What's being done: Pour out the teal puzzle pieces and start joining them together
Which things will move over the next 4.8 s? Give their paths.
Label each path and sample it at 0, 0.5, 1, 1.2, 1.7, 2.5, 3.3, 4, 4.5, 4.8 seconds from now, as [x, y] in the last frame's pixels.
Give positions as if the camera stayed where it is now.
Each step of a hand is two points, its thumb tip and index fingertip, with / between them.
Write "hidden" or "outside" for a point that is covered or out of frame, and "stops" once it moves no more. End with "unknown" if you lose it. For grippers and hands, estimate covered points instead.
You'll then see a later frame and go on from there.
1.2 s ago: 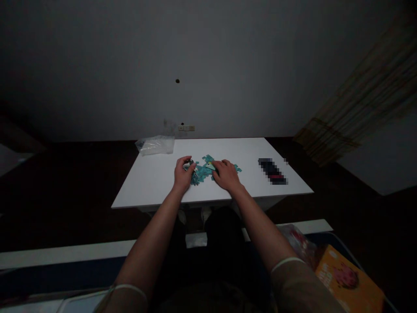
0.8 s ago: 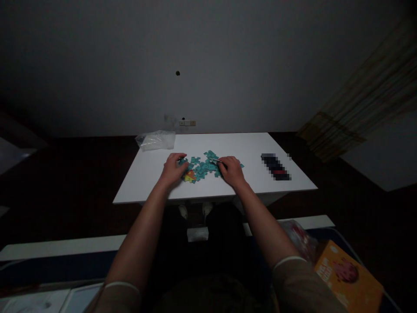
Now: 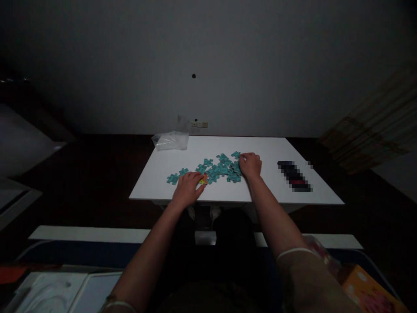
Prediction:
left hand: [203, 184]/[205, 177] [193, 158]/[194, 164] [195, 182]/[186, 168] [211, 182]/[201, 165] [218, 175]/[221, 170] [214, 169]/[218, 162] [199, 170]/[199, 173] [211, 166]/[212, 162] [204, 179]/[204, 176] [213, 179]/[213, 173]
right hand: [242, 156]/[239, 155] [241, 157]/[237, 159] [244, 155]/[240, 157] [249, 153]/[246, 154] [232, 171]/[226, 162] [222, 178]/[220, 167] [222, 169]/[223, 161] [208, 178]/[209, 170] [221, 165]/[218, 164] [225, 165]/[219, 162]

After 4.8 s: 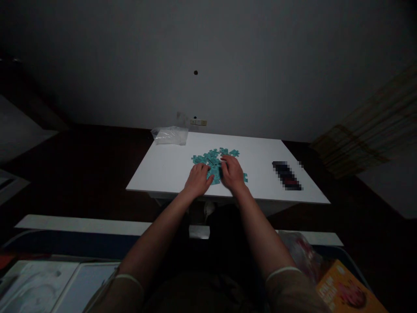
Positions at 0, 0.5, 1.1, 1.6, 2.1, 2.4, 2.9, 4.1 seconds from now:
pile of teal puzzle pieces: [213, 163] [213, 164] [196, 164] stops
teal puzzle piece: [246, 177] [227, 169] hidden hidden hidden hidden hidden hidden
left hand: [211, 175]/[210, 170] [207, 167]/[204, 164] [177, 164]/[180, 163] [169, 163]/[172, 161] [165, 165]/[168, 161] [175, 181]/[174, 167] [172, 173]/[173, 171] [175, 171]/[176, 177]
right hand: [223, 163]/[218, 159] [226, 174]/[224, 167] [202, 174]/[199, 167] [209, 175]/[208, 164] [208, 172]/[211, 164] [214, 174]/[210, 165] [213, 171]/[210, 168] [214, 171]/[211, 169]

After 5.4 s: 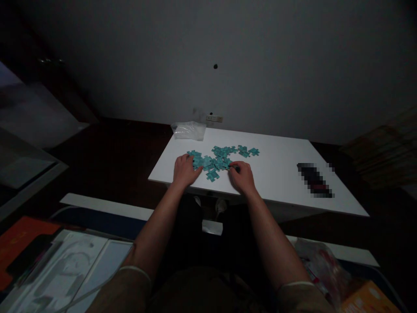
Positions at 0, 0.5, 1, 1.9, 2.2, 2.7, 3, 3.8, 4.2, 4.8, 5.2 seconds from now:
teal puzzle piece: [191, 156] [180, 158] stops
teal puzzle piece: hidden hidden hidden [199, 156] [181, 146] [185, 147] stops
teal puzzle piece: hidden hidden hidden hidden hidden hidden [201, 156] [197, 148] stops
left hand: [199, 166]/[194, 158] [181, 158]/[184, 161] [176, 155]/[175, 153] [201, 160]/[196, 156] [185, 149]/[180, 146] [187, 149]/[181, 145] [203, 159]/[199, 154] [195, 146]/[195, 147] [197, 157]/[198, 151] [201, 166]/[204, 161] [217, 179]/[218, 169]

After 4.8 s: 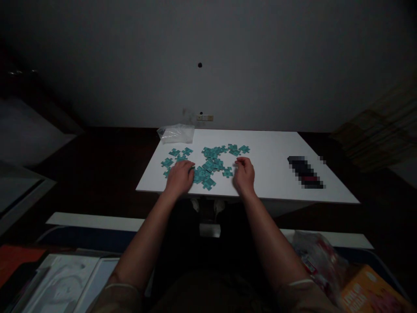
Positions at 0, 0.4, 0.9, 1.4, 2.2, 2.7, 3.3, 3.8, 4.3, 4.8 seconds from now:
teal puzzle piece: hidden hidden hidden hidden hidden hidden [213, 176] [231, 176] [247, 177] [247, 177]
left hand: [191, 170]/[194, 165] [209, 182]/[209, 171] [231, 187]/[232, 173] [216, 184]/[219, 174] [194, 180]/[196, 170] [193, 180]/[191, 168] [187, 182]/[188, 173] [209, 191]/[210, 179] [217, 191]/[219, 177] [213, 177]/[216, 166]

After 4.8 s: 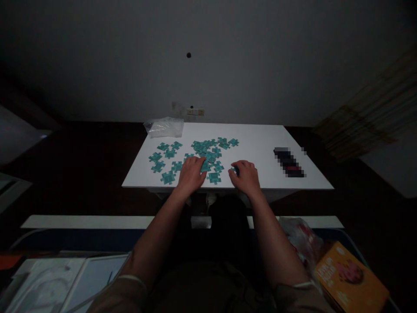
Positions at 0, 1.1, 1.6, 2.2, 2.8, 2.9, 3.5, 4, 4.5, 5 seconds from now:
teal puzzle piece: hidden hidden hidden [210, 157] [249, 159] [249, 158] [239, 163] [234, 166] stops
teal puzzle piece: hidden hidden hidden hidden hidden hidden [201, 148] [186, 135] [192, 139] [192, 139]
left hand: [203, 171]/[205, 160] [199, 183]/[201, 175] [201, 175]/[204, 166] [192, 180]/[198, 173] [197, 173]/[202, 167] [203, 168]/[205, 161] [198, 152]/[201, 146] [185, 136]/[186, 129] [205, 157]/[202, 153] [203, 158]/[203, 156]
right hand: [231, 171]/[231, 166] [231, 171]/[231, 167] [231, 171]/[231, 166] [208, 161]/[212, 155] [244, 160]/[249, 156] [244, 161]/[249, 157] [236, 166]/[239, 160] [233, 171]/[233, 162] stops

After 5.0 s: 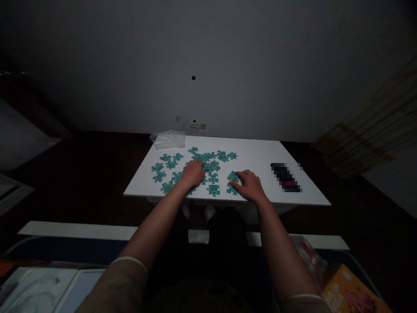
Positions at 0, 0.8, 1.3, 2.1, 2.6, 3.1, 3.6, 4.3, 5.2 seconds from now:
teal puzzle piece: [232, 190] [232, 190] [232, 190] [224, 186] hidden hidden hidden hidden hidden
teal puzzle piece: [233, 177] [220, 186] [249, 176] [249, 177] [249, 176] [248, 177] [248, 177] [248, 178] [252, 178]
left hand: [203, 170]/[203, 168] [214, 190]/[220, 189] [214, 207]/[220, 201] [236, 208]/[232, 188] [227, 207]/[227, 187] [228, 206]/[225, 185] [225, 194]/[222, 179] [213, 193]/[214, 182] [192, 188]/[185, 174]
right hand: [231, 181]/[233, 175] [219, 180]/[217, 178] [250, 177]/[250, 172] [246, 177]/[246, 173] [246, 177]/[246, 173] [245, 178]/[245, 173] [244, 178]/[244, 174] [244, 178]/[243, 174] [217, 169]/[220, 163]

